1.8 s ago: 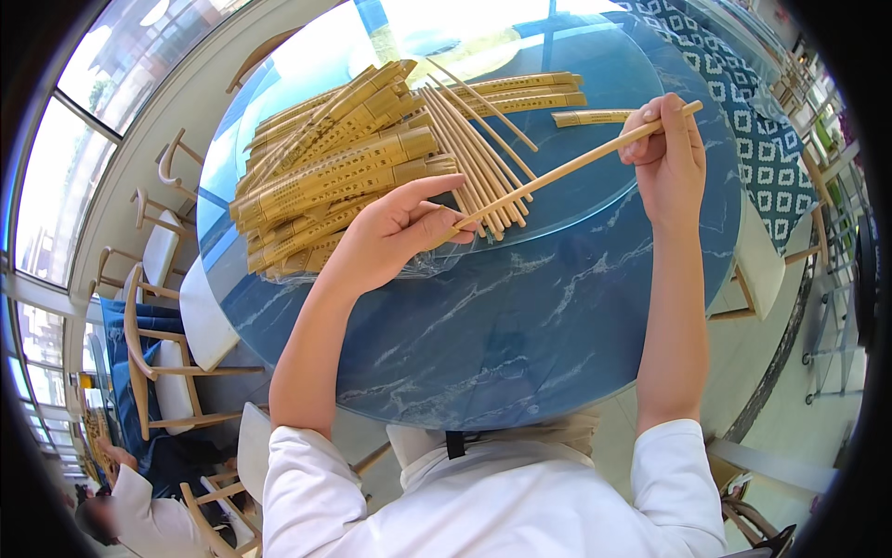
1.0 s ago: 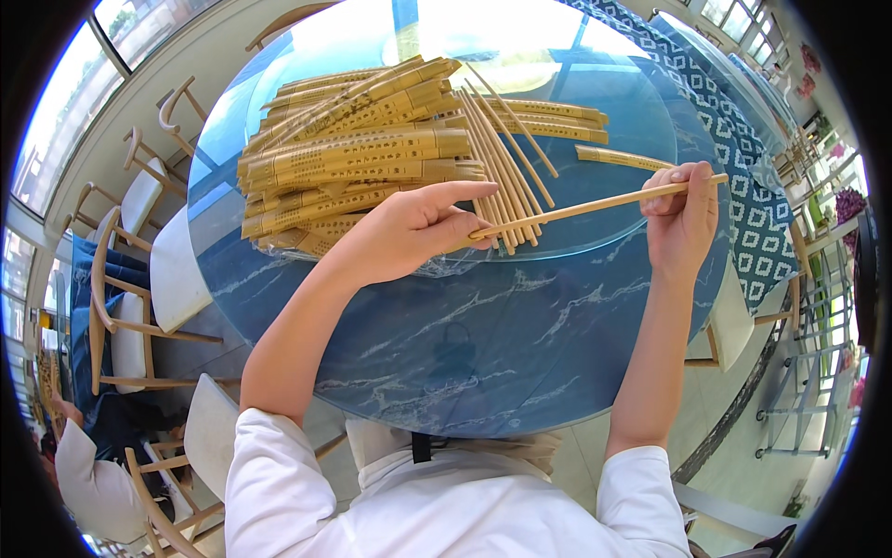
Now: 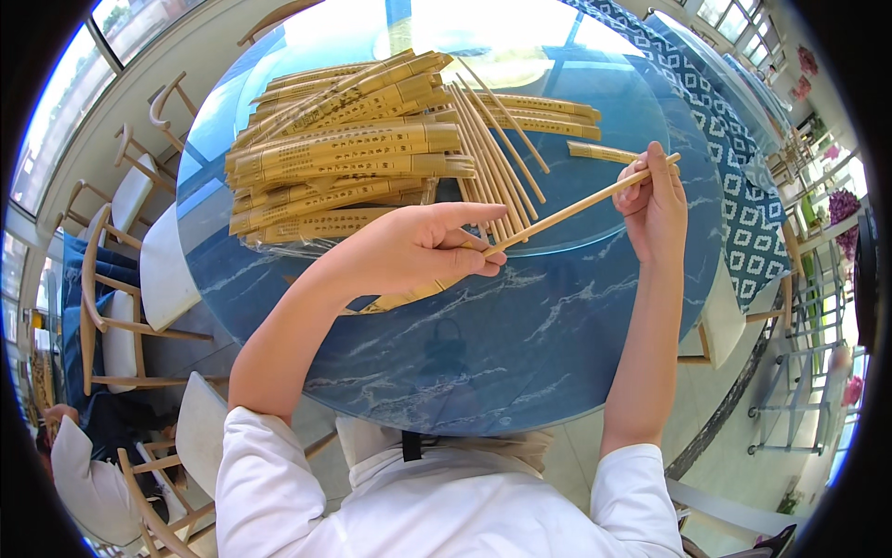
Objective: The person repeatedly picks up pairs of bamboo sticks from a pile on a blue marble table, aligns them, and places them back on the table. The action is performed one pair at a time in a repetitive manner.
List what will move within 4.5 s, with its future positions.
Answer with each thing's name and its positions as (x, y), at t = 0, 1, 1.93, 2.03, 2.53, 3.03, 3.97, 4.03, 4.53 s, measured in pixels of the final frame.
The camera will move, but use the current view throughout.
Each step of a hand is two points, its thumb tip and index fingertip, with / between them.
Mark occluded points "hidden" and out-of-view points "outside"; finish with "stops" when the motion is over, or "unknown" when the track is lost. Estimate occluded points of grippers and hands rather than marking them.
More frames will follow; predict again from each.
bamboo chopstick: (583, 205) (594, 211) (569, 204) (569, 204) (583, 198) (580, 190) (595, 197) (595, 198) (610, 204)
yellow printed paper chopstick sleeve: (407, 294) (404, 294) (411, 297) (411, 296) (394, 289) (394, 270) (450, 229) (449, 229) (451, 221)
left hand: (481, 261)/(508, 211) (465, 260)/(499, 200) (467, 258)/(508, 209) (463, 251)/(503, 205) (452, 253)/(483, 199) (440, 229)/(458, 179) (466, 243)/(473, 218) (467, 242)/(475, 217) (465, 232)/(470, 212)
right hand: (659, 145)/(641, 164) (690, 154)/(667, 184) (630, 143)/(631, 178) (635, 142)/(634, 178) (653, 139)/(643, 183) (637, 141)/(628, 182) (674, 146)/(654, 177) (678, 147)/(656, 177) (717, 171)/(681, 194)

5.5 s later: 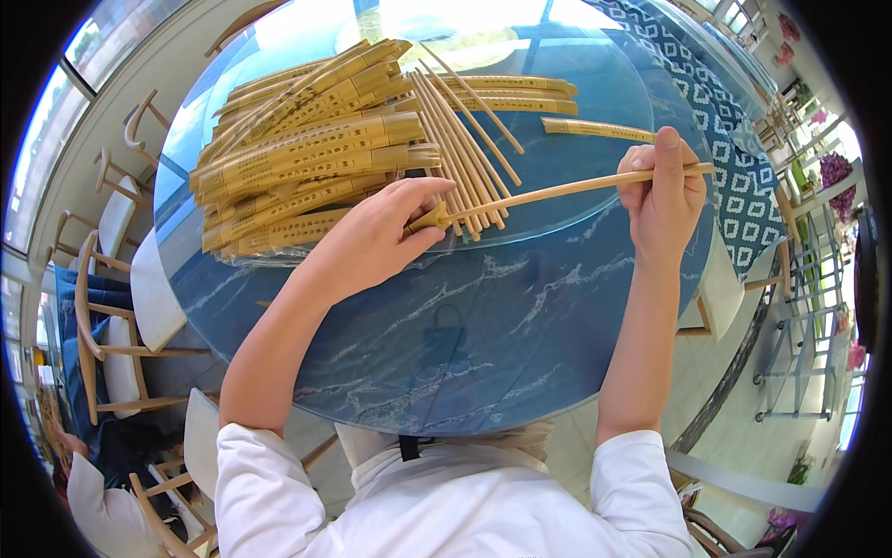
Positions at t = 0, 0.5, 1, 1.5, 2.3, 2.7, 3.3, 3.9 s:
bamboo chopstick: (580, 187) (550, 179) (552, 175) (494, 197) (539, 159) (530, 142) hidden hidden
yellow printed paper chopstick sleeve: (424, 222) (420, 231) (368, 274) (373, 275) (428, 197) (419, 187) (397, 193) (386, 189)
left hand: (437, 234)/(450, 183) (432, 244)/(450, 195) (420, 228)/(434, 182) (423, 216)/(431, 173) (417, 207)/(416, 199) (422, 207)/(410, 185) (404, 205)/(368, 209) (401, 196)/(360, 199)
right hand: (668, 129)/(639, 164) (624, 109)/(621, 149) (619, 113)/(602, 148) (501, 156)/(499, 188) (602, 113)/(598, 113) (587, 116)/(577, 106) (487, 171)/(506, 112) (504, 189)/(514, 187)

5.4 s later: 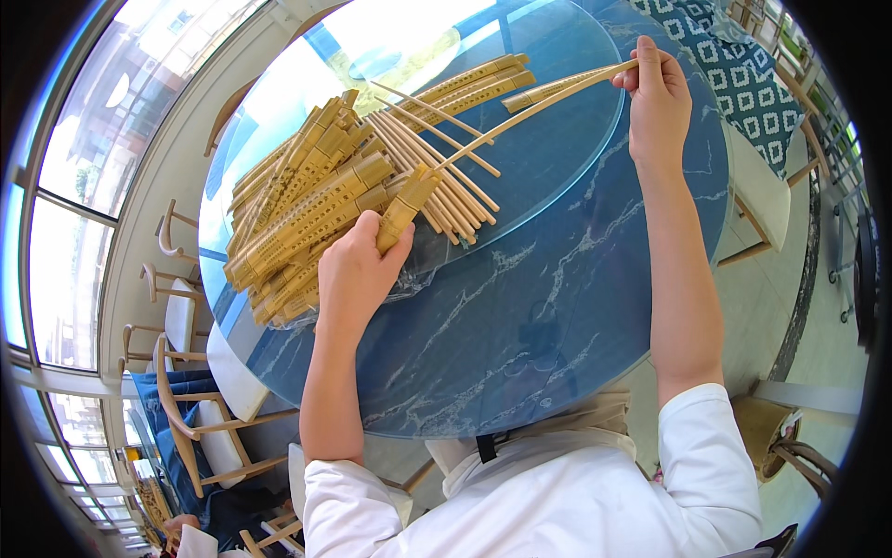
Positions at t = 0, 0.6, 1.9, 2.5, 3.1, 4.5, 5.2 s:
yellow printed paper chopstick sleeve: (393, 223) (394, 223) (388, 227) (389, 230) (274, 162) hidden hidden
bamboo chopstick: (530, 110) (532, 112) (437, 171) hidden hidden hidden hidden
left hand: (408, 229)/(374, 243) (408, 230)/(376, 243) (399, 231)/(369, 243) (401, 233)/(373, 246) (282, 168)/(267, 184) (409, 253)/(390, 227) (392, 253)/(370, 230)
right hand: (645, 42)/(630, 56) (642, 41)/(629, 55) (459, 196)/(447, 154) (436, 239)/(422, 161) (443, 184)/(439, 121) (427, 248)/(412, 229) (412, 255)/(403, 236)

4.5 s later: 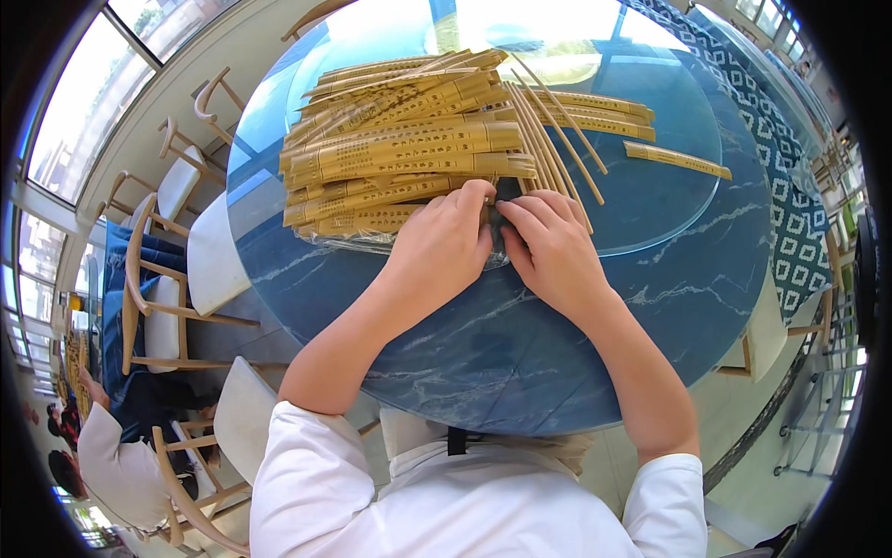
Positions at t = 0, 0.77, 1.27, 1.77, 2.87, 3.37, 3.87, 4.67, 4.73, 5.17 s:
yellow printed paper chopstick sleeve: hidden hidden hidden hidden hidden hidden (473, 209) (493, 217) stops
left hand: (489, 228)/(485, 195) (473, 220)/(465, 187) (467, 221)/(459, 185) (466, 219)/(457, 186) (465, 219)/(456, 186) (466, 219)/(458, 186) (464, 222)/(461, 192) (492, 230)/(489, 203) stops
right hand: (508, 232)/(505, 208) (488, 231)/(490, 209) (485, 226)/(487, 218) (486, 226)/(487, 219) (486, 226)/(488, 218) (490, 228)/(489, 225) (493, 231)/(491, 227) (529, 227)/(532, 207) (524, 228)/(528, 203) (520, 231)/(524, 206)

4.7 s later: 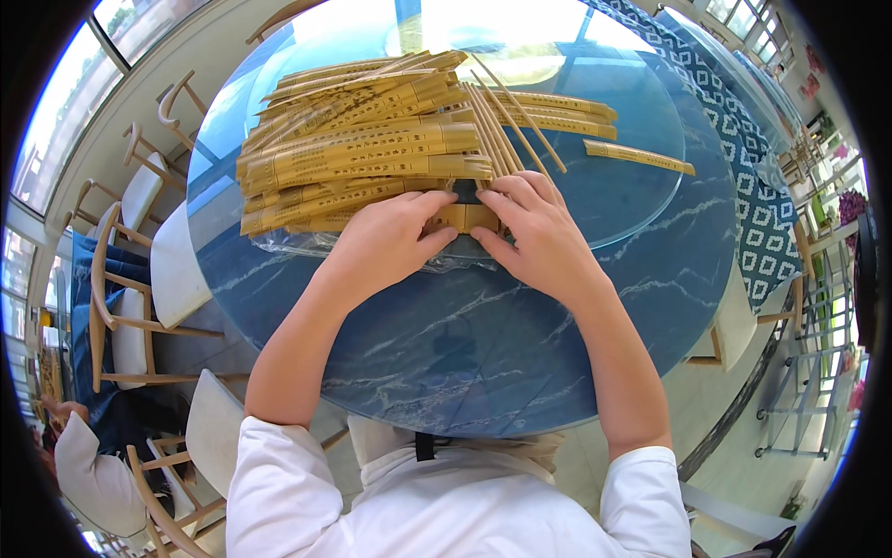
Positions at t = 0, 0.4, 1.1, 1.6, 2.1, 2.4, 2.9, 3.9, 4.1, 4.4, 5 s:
yellow printed paper chopstick sleeve: (450, 218) (452, 216) (512, 189) (552, 181) (553, 180) (556, 180) (550, 184) (498, 170) (502, 188) (474, 149) (472, 146)
yellow printed paper chopstick sleeve: hidden hidden (476, 225) (476, 225) (476, 225) (476, 225) (490, 220) (537, 206) (526, 222) (594, 219) (594, 219)
bamboo chopstick: (523, 110) (523, 110) (523, 110) (523, 110) (523, 110) (523, 110) (523, 110) (523, 110) (523, 110) (523, 110) (535, 134)
left hand: (450, 232)/(448, 203) (447, 230)/(448, 201) (451, 230)/(442, 195) (462, 228)/(452, 192) (459, 226)/(452, 191) (447, 216)/(443, 182) (461, 231)/(455, 192) (454, 228)/(446, 159) (465, 234)/(462, 171) (442, 196)/(435, 160) (439, 199)/(428, 159)
right hand: (483, 229)/(487, 204) (479, 232)/(482, 207) (588, 144)/(587, 167) (656, 138)/(638, 150) (661, 137)/(639, 147) (669, 141)/(647, 144) (664, 140)/(643, 148) (580, 168)/(570, 152) (568, 171)/(557, 154) (612, 143)/(596, 147) (573, 167)/(574, 169)

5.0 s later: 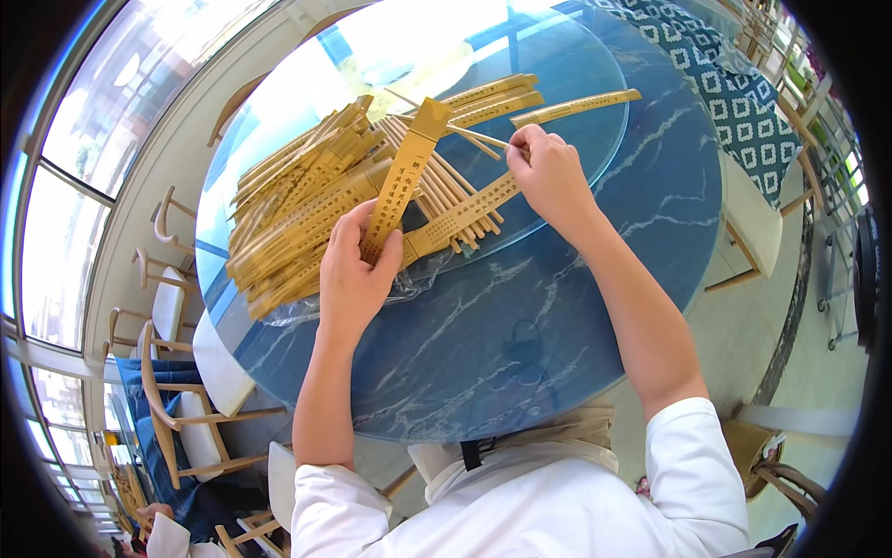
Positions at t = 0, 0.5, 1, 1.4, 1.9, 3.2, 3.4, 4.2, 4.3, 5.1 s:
yellow printed paper chopstick sleeve: (403, 176) (405, 179) (405, 181) (421, 184) (433, 197) (389, 304) (401, 252) (414, 275) stops
bamboo chopstick: (470, 134) (519, 88) (558, 153) (588, 207) (536, 276) (517, 174) (517, 164) stops
left hand: (393, 234)/(371, 203) (390, 233)/(371, 202) (390, 236)/(371, 209) (400, 241)/(383, 210) (413, 249)/(400, 213) (413, 243)/(441, 236) (415, 247)/(448, 251) (421, 254)/(442, 245) (421, 255)/(442, 247) (428, 252)/(438, 250)
right hand: (510, 150)/(514, 151) (606, 78)/(595, 77) (648, 77)/(632, 78) (604, 75)/(588, 85) (478, 156)/(477, 169) (615, 76)/(599, 84) (621, 76)/(606, 82) (626, 73)/(613, 79) stops

